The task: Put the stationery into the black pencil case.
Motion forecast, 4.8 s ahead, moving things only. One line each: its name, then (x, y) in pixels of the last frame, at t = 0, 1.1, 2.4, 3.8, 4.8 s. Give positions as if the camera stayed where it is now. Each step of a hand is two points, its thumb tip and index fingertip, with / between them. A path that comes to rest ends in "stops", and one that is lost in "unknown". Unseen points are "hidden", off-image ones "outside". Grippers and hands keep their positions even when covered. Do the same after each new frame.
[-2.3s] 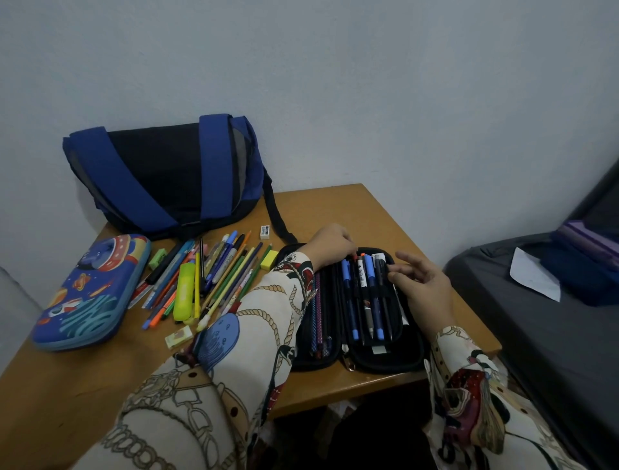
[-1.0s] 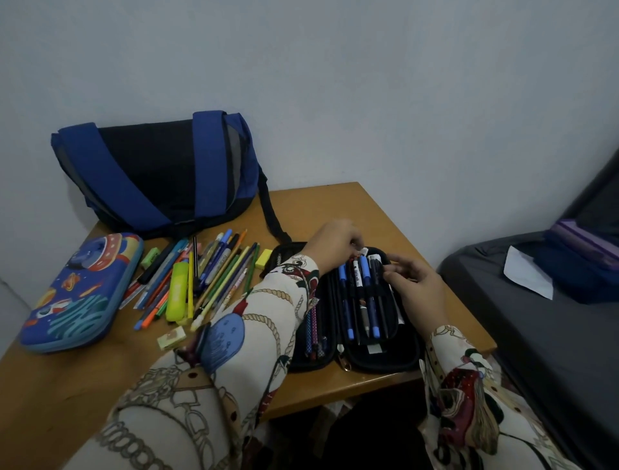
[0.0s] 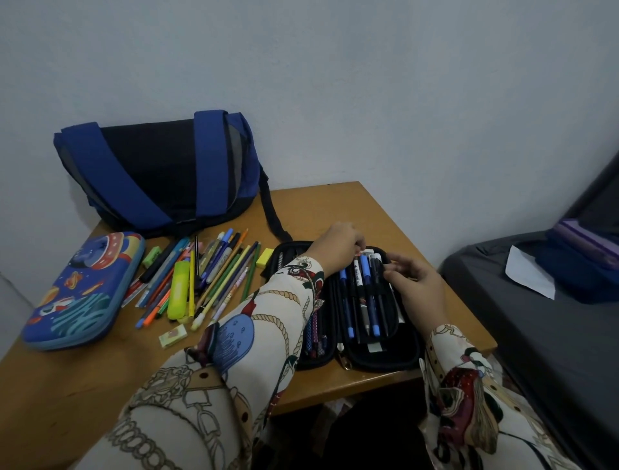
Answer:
black pencil case with dinosaur lid: (348, 308) (338, 305) (335, 300) (335, 304) (341, 291)
yellow eraser: (265, 257) (269, 250) (395, 365) (341, 384) (341, 384)
left hand: (354, 243)/(359, 249) (269, 250)/(262, 250) (395, 348)/(389, 349) (251, 281)/(268, 278) (325, 262)/(339, 240)
right hand: (386, 273)/(385, 255) (386, 273)/(383, 257) (386, 273)/(383, 257) (398, 267)/(388, 258) unknown

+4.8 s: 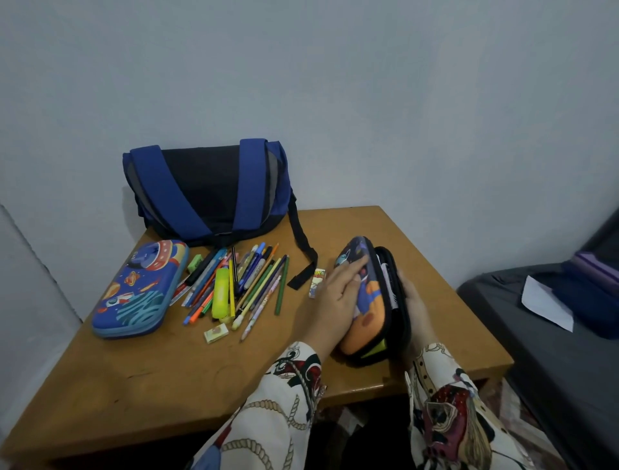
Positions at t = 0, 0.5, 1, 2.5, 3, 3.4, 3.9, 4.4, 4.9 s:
black pencil case with dinosaur lid: (369, 300) (375, 302) (373, 302) (371, 302) (369, 303) (356, 299) (328, 290) (299, 270) (288, 265)
black bag strap: (302, 240) (302, 240) (302, 240) (293, 227) (275, 245) stops
left hand: (356, 273)/(368, 255) (380, 280)/(382, 261) (350, 264)/(340, 254) (263, 231)/(263, 239) (329, 275)/(330, 300) (327, 271)/(341, 285) (320, 285)/(321, 275) (300, 268)/(288, 259) (292, 266)/(274, 256)

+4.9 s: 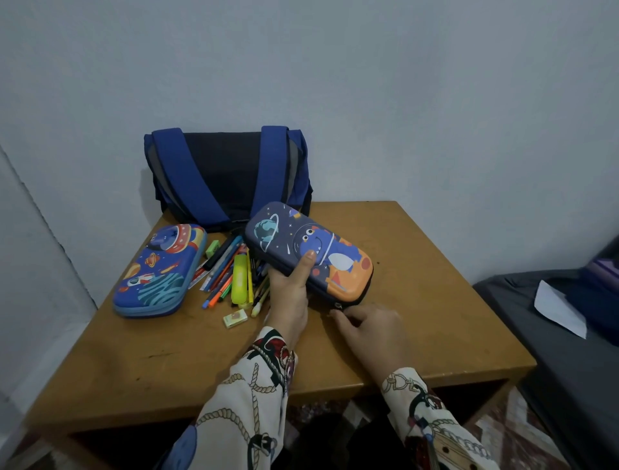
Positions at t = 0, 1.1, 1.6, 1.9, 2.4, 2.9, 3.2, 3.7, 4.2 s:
black pencil case with dinosaur lid: (309, 254) (345, 276) (355, 283) (355, 297) (359, 289) (360, 284) (356, 290) (347, 272) (346, 254)
left hand: (313, 256)/(294, 245) (339, 272)/(337, 263) (352, 283)/(342, 253) (350, 293)/(351, 257) (356, 292)/(338, 248) (355, 291)/(345, 256) (355, 291)/(340, 253) (345, 273)/(313, 251) (323, 257)/(317, 248)
right hand: (333, 309)/(339, 321) (394, 291)/(398, 305) (393, 291)/(396, 301) (407, 267)/(410, 273) (383, 223)/(389, 231) (377, 199)/(375, 190) (318, 211)/(308, 201) (348, 230)/(365, 218) (362, 266)/(360, 261)

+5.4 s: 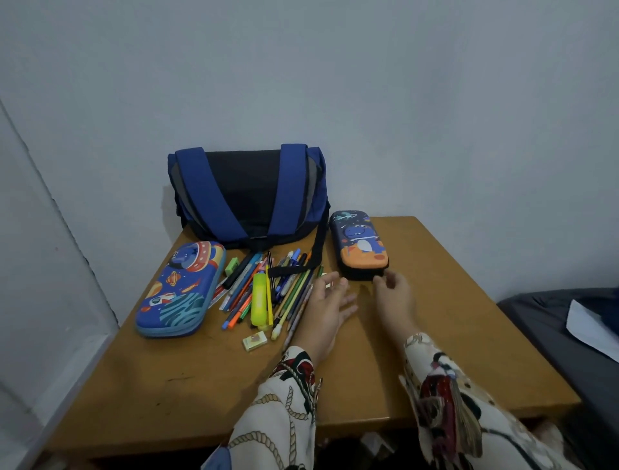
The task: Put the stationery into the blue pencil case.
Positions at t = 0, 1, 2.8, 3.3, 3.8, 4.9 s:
blue pencil case with space design: (182, 288) (189, 285) (347, 311) (333, 317) (322, 314) (299, 244)
left hand: (344, 282)/(341, 274) (218, 280)/(185, 262) (324, 293)/(327, 301) (315, 299)/(314, 302) (302, 296)/(308, 296) (295, 245)/(295, 250)
right hand: (378, 276)/(383, 270) (382, 289)/(375, 281) unknown

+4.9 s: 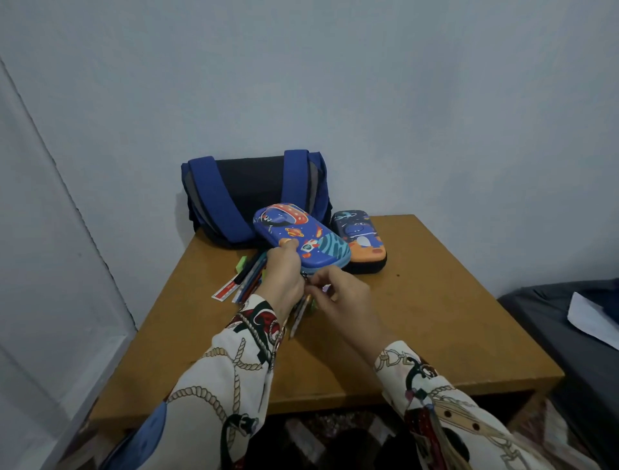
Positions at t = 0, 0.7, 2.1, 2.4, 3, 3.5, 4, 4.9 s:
blue pencil case with space design: (302, 237) (346, 272) (405, 322) (406, 321) (405, 321) (406, 320) (412, 325) (411, 323)
left hand: (298, 240)/(299, 246) (356, 252)/(356, 262) (346, 301)/(340, 275) (342, 303)/(337, 277) (343, 304)/(339, 278) (344, 304)/(340, 277) (350, 304)/(346, 282) (329, 279)/(331, 281)
right hand: (310, 287)/(313, 286) (355, 270)/(359, 248) (366, 326)/(387, 335) (360, 347)/(378, 342) (364, 300)/(374, 303) (364, 272)/(366, 279) (359, 311)/(383, 319) (385, 305)/(389, 319)

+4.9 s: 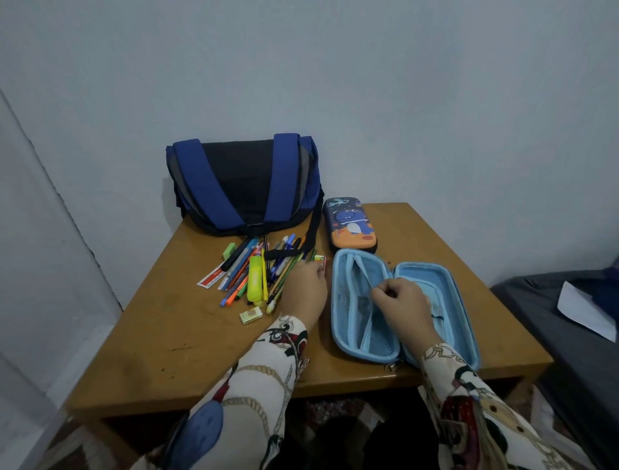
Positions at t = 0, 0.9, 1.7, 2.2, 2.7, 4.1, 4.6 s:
green pencil: (311, 256) (311, 256) (311, 256) (312, 263) (313, 254) (371, 301) (371, 301)
white and pink patterned pencil: (289, 298) (289, 298) (289, 298) hidden hidden (302, 267) (360, 309)
left hand: (318, 265)/(320, 268) (325, 260)/(320, 265) (368, 298)/(366, 306) (301, 276)/(299, 282) (313, 269)/(307, 285) (294, 289)/(292, 287) (350, 285)/(349, 295)

